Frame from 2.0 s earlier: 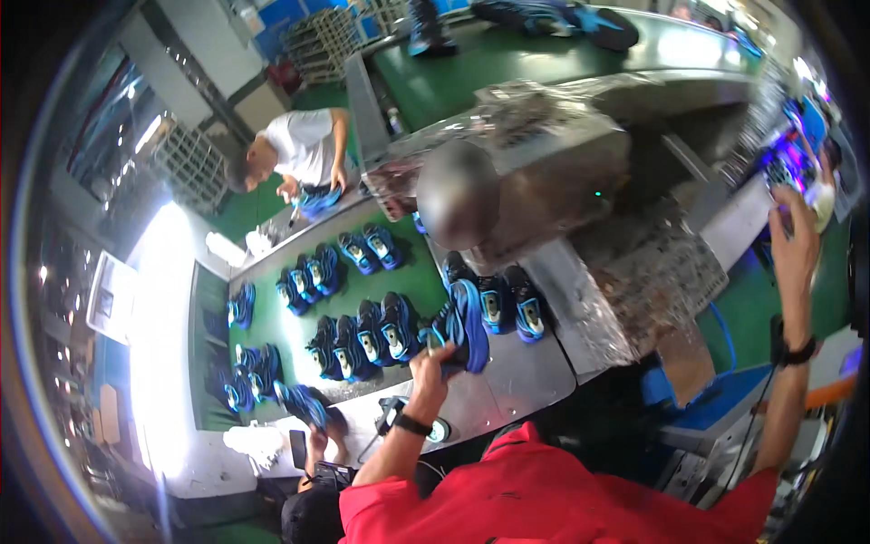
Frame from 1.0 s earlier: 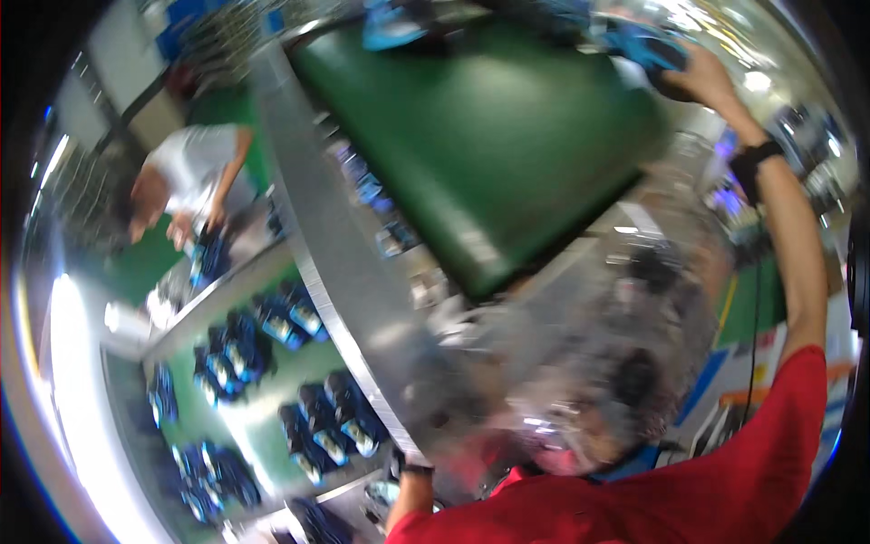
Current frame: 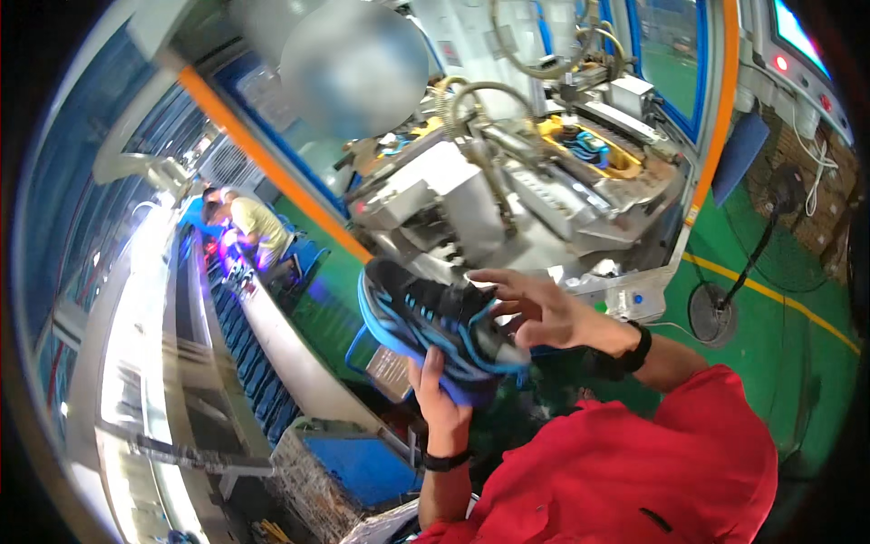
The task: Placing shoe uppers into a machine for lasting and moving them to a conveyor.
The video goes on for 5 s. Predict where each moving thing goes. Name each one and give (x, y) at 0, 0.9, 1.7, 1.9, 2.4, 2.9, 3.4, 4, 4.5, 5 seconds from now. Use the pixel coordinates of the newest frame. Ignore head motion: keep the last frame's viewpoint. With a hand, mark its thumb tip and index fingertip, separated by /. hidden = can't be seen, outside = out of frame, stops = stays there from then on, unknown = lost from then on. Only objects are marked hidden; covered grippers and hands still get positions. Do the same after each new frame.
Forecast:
black and blue sneaker: (438, 326) (663, 169) (524, 165) (532, 173) (532, 173) hidden hidden hidden hidden hidden
black and blue sneaker: (585, 144) (535, 152) (448, 341) (466, 373) (512, 519) outside outside outside outside outside
black and blue sneaker: hidden hidden hidden hidden outside outside outside hidden (264, 543) (453, 304)
left hand: (432, 354)/(432, 325) (541, 177)/(532, 180) (471, 402)/(460, 399) (502, 421)/(486, 413) (542, 513)/(539, 517) outside outside outside outside/(410, 536) (445, 333)/(452, 308)
right hand: (502, 339)/(474, 271) (673, 166)/(680, 151) (527, 172)/(525, 151) (524, 242)/(513, 233) (507, 302)/(502, 300) (217, 465)/(201, 465) unknown

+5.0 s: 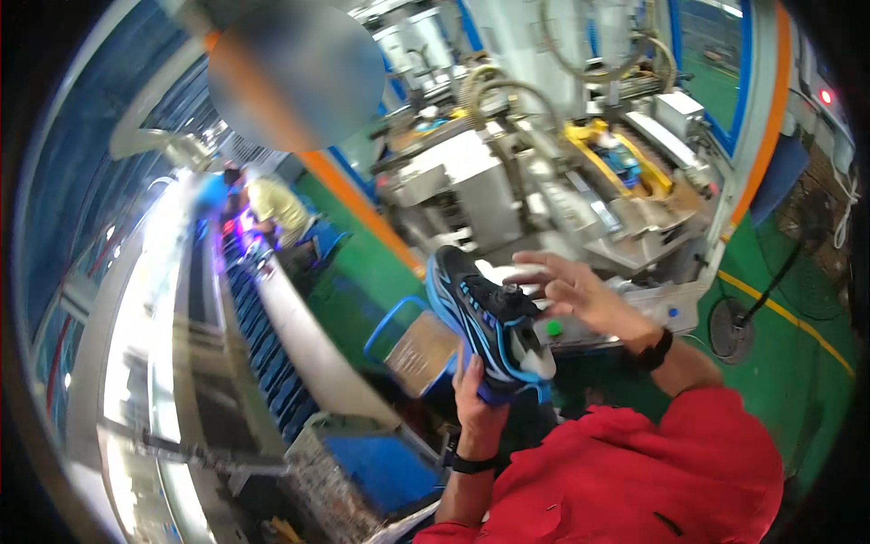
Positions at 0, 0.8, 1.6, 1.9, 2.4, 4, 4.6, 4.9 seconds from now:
black and blue sneaker: (487, 324) (698, 193) (585, 182) (581, 177) (581, 177) hidden hidden hidden
black and blue sneaker: (618, 160) (578, 163) (488, 290) (494, 358) (496, 509) outside stops
black and blue sneaker: hidden hidden hidden hidden hidden hidden (345, 451) (502, 296)
left hand: (476, 357)/(484, 327) (584, 190)/(563, 187) (489, 359)/(471, 359) (527, 419)/(506, 405) (527, 498)/(506, 497) outside (361, 476)/(366, 438) (506, 323)/(491, 302)
right hand: (537, 300)/(516, 261) (710, 198)/(717, 179) (580, 172)/(585, 154) (563, 281)/(557, 273) (532, 308)/(528, 304) unknown

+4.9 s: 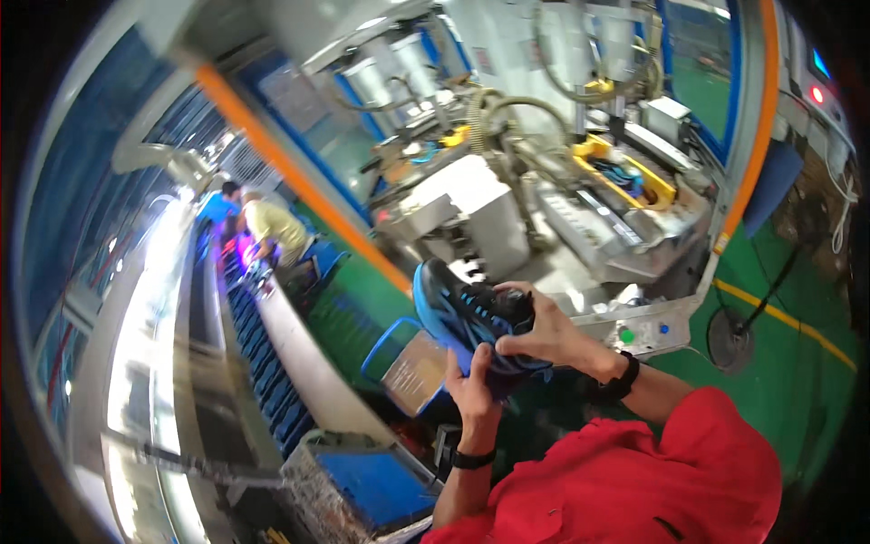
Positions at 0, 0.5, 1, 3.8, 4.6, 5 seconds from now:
black and blue sneaker: (476, 324) (674, 231) (649, 168) hidden hidden hidden
black and blue sneaker: (618, 174) (575, 186) (572, 199) outside outside outside
left hand: (480, 349)/(467, 329) (582, 206)/(562, 212) (568, 223)/(568, 223) outside outside outside
right hand: (503, 343)/(500, 290) (684, 233)/(693, 216) (651, 154)/(661, 144) (448, 218)/(441, 202) (304, 408)/(312, 393) (304, 409)/(314, 394)

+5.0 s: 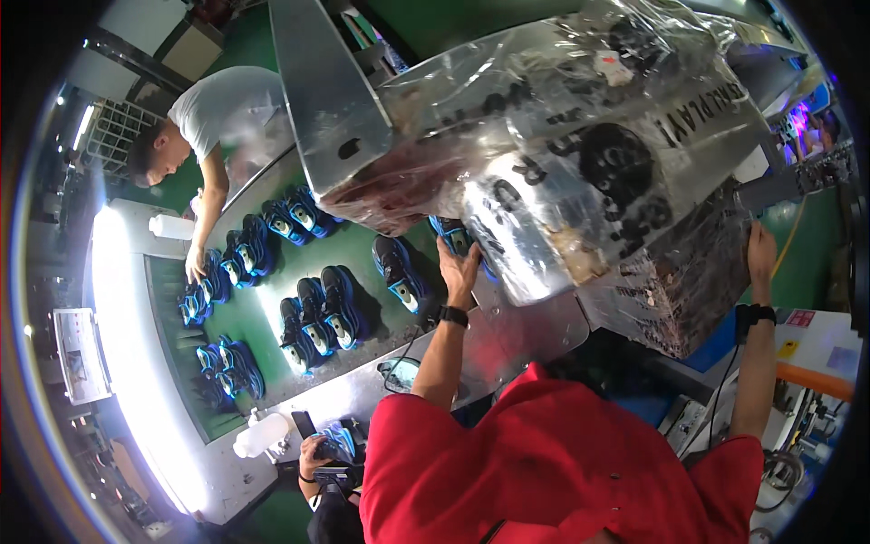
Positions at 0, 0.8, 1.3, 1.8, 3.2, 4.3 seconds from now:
black and blue sneaker: (453, 237) (450, 251) (485, 267) stops
left hand: (476, 243)/(439, 235) (467, 265)/(439, 251) (519, 307)/(503, 288) (767, 354)/(747, 293) unknown
right hand: (754, 220)/(755, 231) (745, 206)/(742, 213) (736, 213)/(732, 217) (743, 310)/(740, 295) (716, 201)/(718, 194) (720, 202)/(720, 192)

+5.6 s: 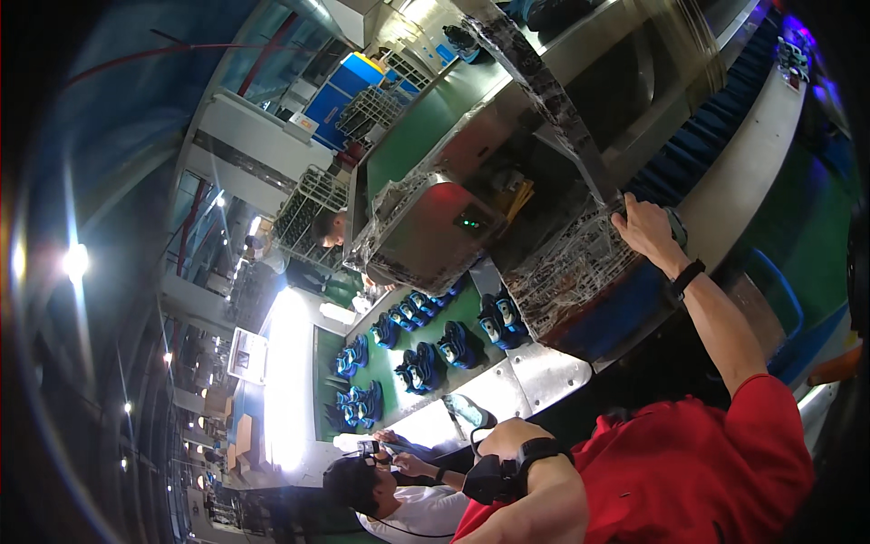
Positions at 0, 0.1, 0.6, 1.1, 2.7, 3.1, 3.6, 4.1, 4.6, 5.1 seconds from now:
left hand: outside outside outside (550, 373)/(539, 344) (583, 338)/(576, 307) (585, 342)/(575, 306) (578, 334)/(577, 320) (577, 337)/(580, 315) (599, 323)/(615, 297) (431, 147)/(396, 133)
right hand: (617, 215)/(632, 205) (619, 214)/(633, 204) (617, 214)/(632, 203) (616, 214)/(632, 206) (619, 211)/(634, 197) (620, 211)/(635, 196) (620, 210)/(635, 195) (620, 211)/(635, 194) (585, 317)/(577, 310) (615, 232)/(619, 231)

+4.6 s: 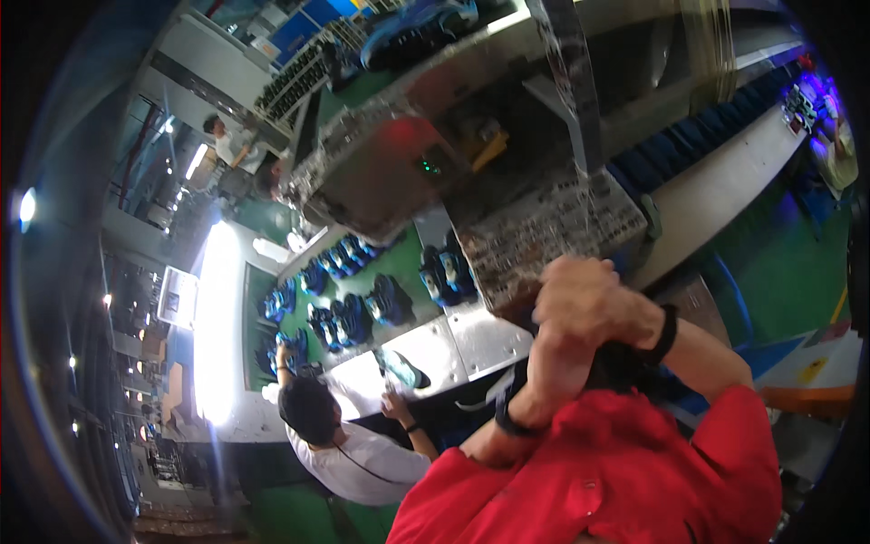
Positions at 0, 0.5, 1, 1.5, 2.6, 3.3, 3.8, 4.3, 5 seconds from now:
black and blue sneaker: (415, 37) (415, 37) (409, 46) (396, 46) (514, 201) (450, 186) (450, 186) (510, 230) hidden
left hand: (566, 309)/(585, 282) (400, 79)/(361, 59) (393, 72)/(364, 51) (310, 38)/(323, 57) (549, 275)/(531, 225) (552, 279)/(545, 229) (529, 258)/(524, 229) (487, 254)/(507, 208) outside
right hand: (556, 302)/(547, 292) (589, 211)/(594, 211) (576, 212)/(584, 210) (573, 198)/(599, 149) (559, 230)/(565, 212) (411, 309)/(400, 281) (524, 191)/(541, 147) (528, 267)/(585, 227) unknown

